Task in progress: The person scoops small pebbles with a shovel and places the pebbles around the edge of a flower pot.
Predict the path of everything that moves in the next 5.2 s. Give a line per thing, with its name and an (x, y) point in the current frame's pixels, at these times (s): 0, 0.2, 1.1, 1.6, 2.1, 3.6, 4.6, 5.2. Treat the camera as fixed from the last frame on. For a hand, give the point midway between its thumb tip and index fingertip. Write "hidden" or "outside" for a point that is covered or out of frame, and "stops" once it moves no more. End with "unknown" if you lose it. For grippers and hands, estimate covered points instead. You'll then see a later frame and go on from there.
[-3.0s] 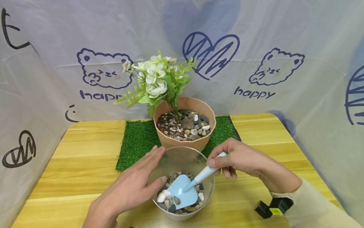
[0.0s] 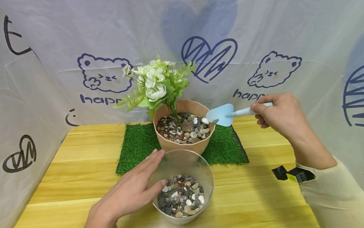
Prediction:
small light blue shovel: (234, 114) (235, 114) (217, 100) (212, 113) (207, 135) (180, 177) (180, 181) (180, 187)
right hand: (248, 107) (248, 107) (223, 99) (226, 111) (222, 137) (185, 172) (184, 174) (185, 176)

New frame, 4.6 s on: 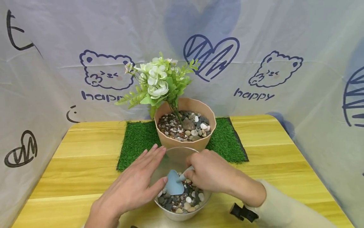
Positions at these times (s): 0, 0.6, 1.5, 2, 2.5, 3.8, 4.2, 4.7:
small light blue shovel: (181, 179) (181, 184) (181, 187) (181, 186) (186, 183) (212, 153) (216, 115) (211, 110)
right hand: (185, 171) (186, 173) (184, 175) (185, 172) (197, 164) (228, 137) (230, 108) (219, 104)

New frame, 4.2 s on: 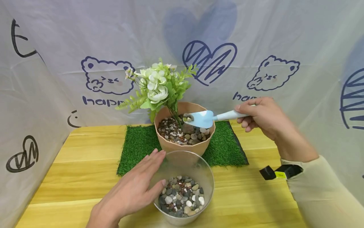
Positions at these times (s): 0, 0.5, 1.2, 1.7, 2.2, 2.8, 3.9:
small light blue shovel: (215, 118) (210, 113) (210, 113) (208, 110) (213, 112) (221, 117) hidden
right hand: (229, 112) (218, 108) (216, 109) (212, 108) (218, 108) (229, 115) unknown

